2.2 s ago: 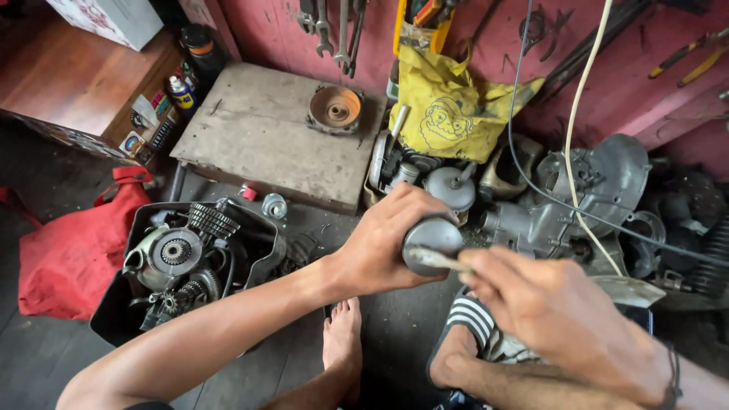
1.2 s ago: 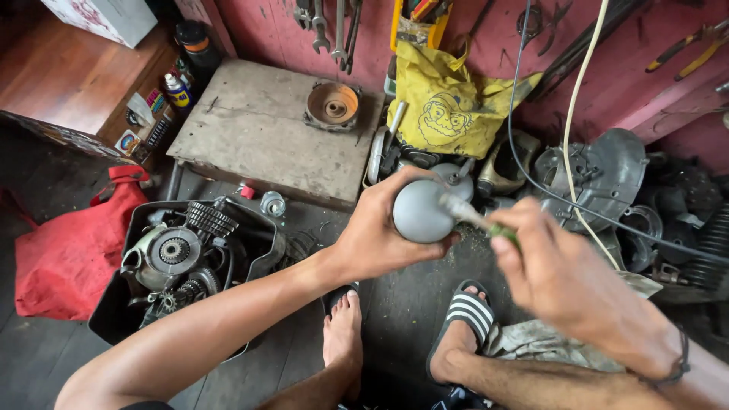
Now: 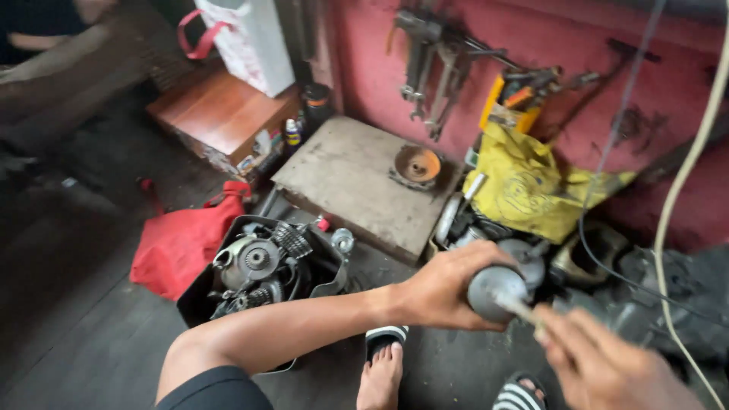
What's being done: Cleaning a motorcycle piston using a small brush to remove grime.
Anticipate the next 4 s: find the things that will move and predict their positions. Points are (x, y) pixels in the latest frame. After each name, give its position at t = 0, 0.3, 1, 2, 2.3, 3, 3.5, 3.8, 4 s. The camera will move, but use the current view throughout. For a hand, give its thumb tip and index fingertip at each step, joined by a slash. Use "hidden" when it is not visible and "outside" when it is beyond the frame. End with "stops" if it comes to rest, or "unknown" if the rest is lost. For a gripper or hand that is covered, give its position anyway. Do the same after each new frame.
grey metal piston: (497, 293) (497, 295) (500, 292) (503, 305) (518, 336) (524, 278) (512, 268) (516, 277) (516, 263)
green and white toothbrush: (530, 315) (535, 311) (536, 313) (563, 335) (586, 357) (558, 317) (555, 295) (547, 315) (562, 299)
left hand: (498, 323)/(515, 270) (499, 322)/(514, 271) (500, 322)/(521, 271) (520, 334)/(531, 285) (531, 371)/(542, 310) (525, 314)/(550, 256) (521, 296)/(536, 246) (524, 304)/(545, 250) (520, 295)/(545, 240)
right hand: (556, 340)/(542, 310) (565, 328)/(557, 320) (568, 343)/(551, 312) (583, 371)/(581, 345) (610, 393)/(600, 362) (592, 353)/(576, 330) (577, 321)/(571, 295) (587, 349)/(574, 319) (573, 369)/(569, 307)

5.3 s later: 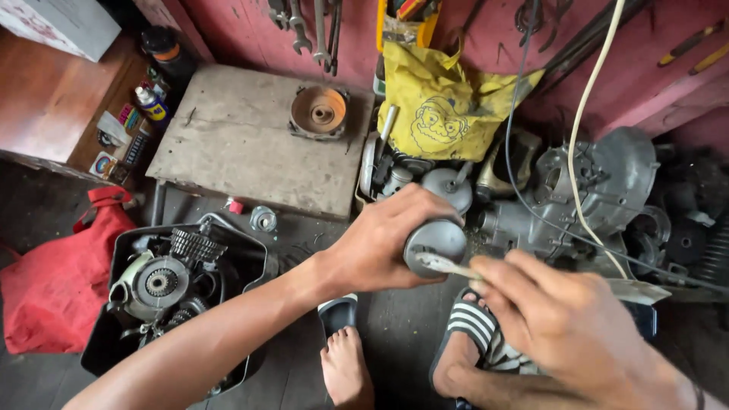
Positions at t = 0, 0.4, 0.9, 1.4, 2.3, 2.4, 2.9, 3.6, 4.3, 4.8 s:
grey metal piston: (435, 247) (440, 249) (443, 246) (451, 249) (450, 256) (447, 249) (449, 250) (448, 248) (449, 244) (440, 245)
green and white toothbrush: (461, 271) (469, 270) (461, 282) (474, 277) (475, 278) (501, 243) (489, 264) (495, 255) (505, 245) (495, 250)
left hand: (441, 267)/(453, 221) (444, 272)/(459, 220) (448, 270)/(465, 219) (457, 270)/(473, 220) (454, 275)/(469, 224) (452, 275)/(468, 218) (459, 275)/(475, 221) (454, 272)/(472, 217) (455, 272)/(471, 213) (449, 272)/(466, 215)
right hand: (491, 293)/(479, 262) (500, 288)/(482, 267) (492, 301)/(482, 269) (508, 296)/(494, 268) (505, 293)/(494, 266) (519, 267)/(513, 239) (507, 289)/(498, 260) (513, 278)/(501, 252) (517, 270)/(511, 242) (510, 275)/(510, 250)

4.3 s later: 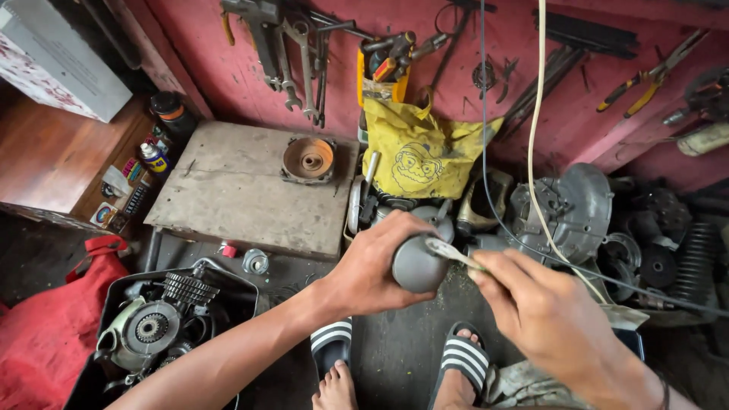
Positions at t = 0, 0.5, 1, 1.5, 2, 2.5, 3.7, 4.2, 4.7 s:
green and white toothbrush: (467, 261) (459, 266) (459, 277) (458, 282) (447, 287) (447, 293) (465, 271) (468, 278) (445, 298)
right hand: (480, 282)/(471, 257) (475, 287)/(471, 264) (476, 301)/(465, 276) (485, 305)/(468, 283) (468, 307)/(457, 280) (467, 313)/(459, 287) (480, 295)/(470, 266) (486, 297)/(471, 271) (468, 316)/(455, 287)

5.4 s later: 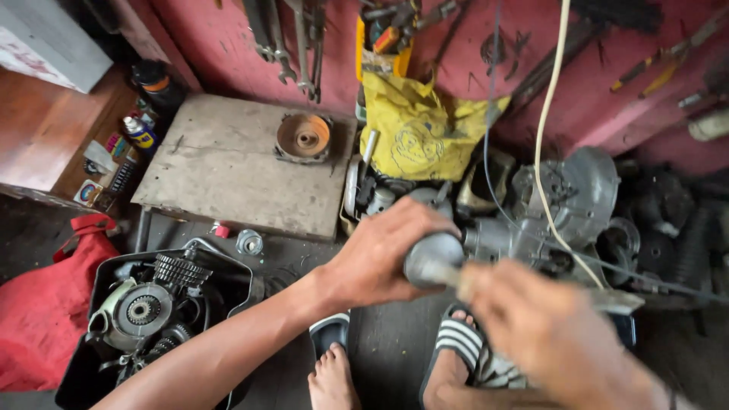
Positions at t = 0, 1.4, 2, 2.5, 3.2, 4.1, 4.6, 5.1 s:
grey metal piston: (434, 261) (424, 235) (428, 249) (429, 252) (420, 235) (417, 234) (423, 243) (416, 241)
green and white toothbrush: (458, 278) (482, 256) (475, 267) (476, 262) (502, 259) (479, 251) (480, 269) (452, 266)
left hand: (442, 279)/(454, 233) (444, 269)/(447, 213) (434, 278)/(448, 223) (436, 278)/(446, 224) (438, 260)/(434, 205) (428, 263)/(433, 203) (433, 270)/(439, 214) (425, 269)/(433, 216)
right hand: (483, 296)/(466, 279) (500, 286)/(488, 265) (490, 288)/(477, 267) (487, 283)/(477, 257) (508, 288)/(497, 236) (506, 280)/(504, 256) (508, 295)/(496, 264) (475, 295)/(472, 274)

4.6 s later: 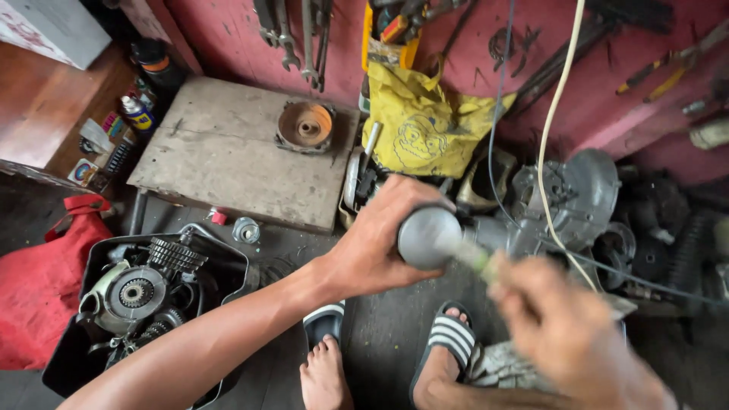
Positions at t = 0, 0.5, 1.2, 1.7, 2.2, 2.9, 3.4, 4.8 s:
grey metal piston: (429, 238) (421, 235) (402, 230) (379, 261) (373, 269) (382, 271) (383, 266) (385, 263)
green and white toothbrush: (485, 266) (458, 263) (441, 262) (421, 261) (422, 265) (414, 298) (414, 290) (423, 280)
left hand: (438, 266)/(448, 209) (429, 264)/(441, 211) (413, 261)/(418, 205) (400, 279)/(386, 234) (396, 283)/(378, 243) (410, 287)/(391, 246) (409, 284)/(389, 239) (408, 286)/(387, 234)
right hand: (512, 294)/(502, 262) (480, 293)/(478, 271) (466, 291)/(451, 265) (443, 289)/(433, 262) (445, 295)/(442, 274) (435, 319)/(425, 295) (438, 310)/(434, 305) (440, 307)/(433, 282)

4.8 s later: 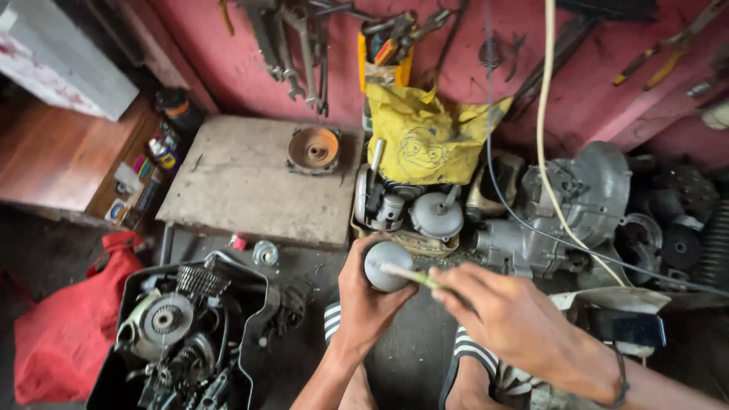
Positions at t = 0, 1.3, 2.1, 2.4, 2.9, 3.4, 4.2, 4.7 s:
grey metal piston: (388, 266) (394, 271) (390, 272) (388, 272) (387, 270) (386, 269) (397, 277) (403, 276)
green and white toothbrush: (424, 279) (433, 280) (433, 284) (423, 287) (435, 272) (439, 263) (422, 297) (432, 294)
left hand: (413, 288)/(388, 238) (419, 276)/(394, 240) (412, 274)/(392, 239) (415, 272)/(390, 240) (409, 278)/(388, 239) (410, 275)/(385, 238) (423, 284)/(402, 250) (430, 282)/(405, 246)
right hand: (443, 303)/(434, 280) (460, 302)/(446, 283) (455, 310)/(447, 298) (445, 308)/(436, 292) (450, 297)/(446, 278) (460, 288)/(458, 272) (447, 319)/(438, 296) (454, 316)/(447, 301)

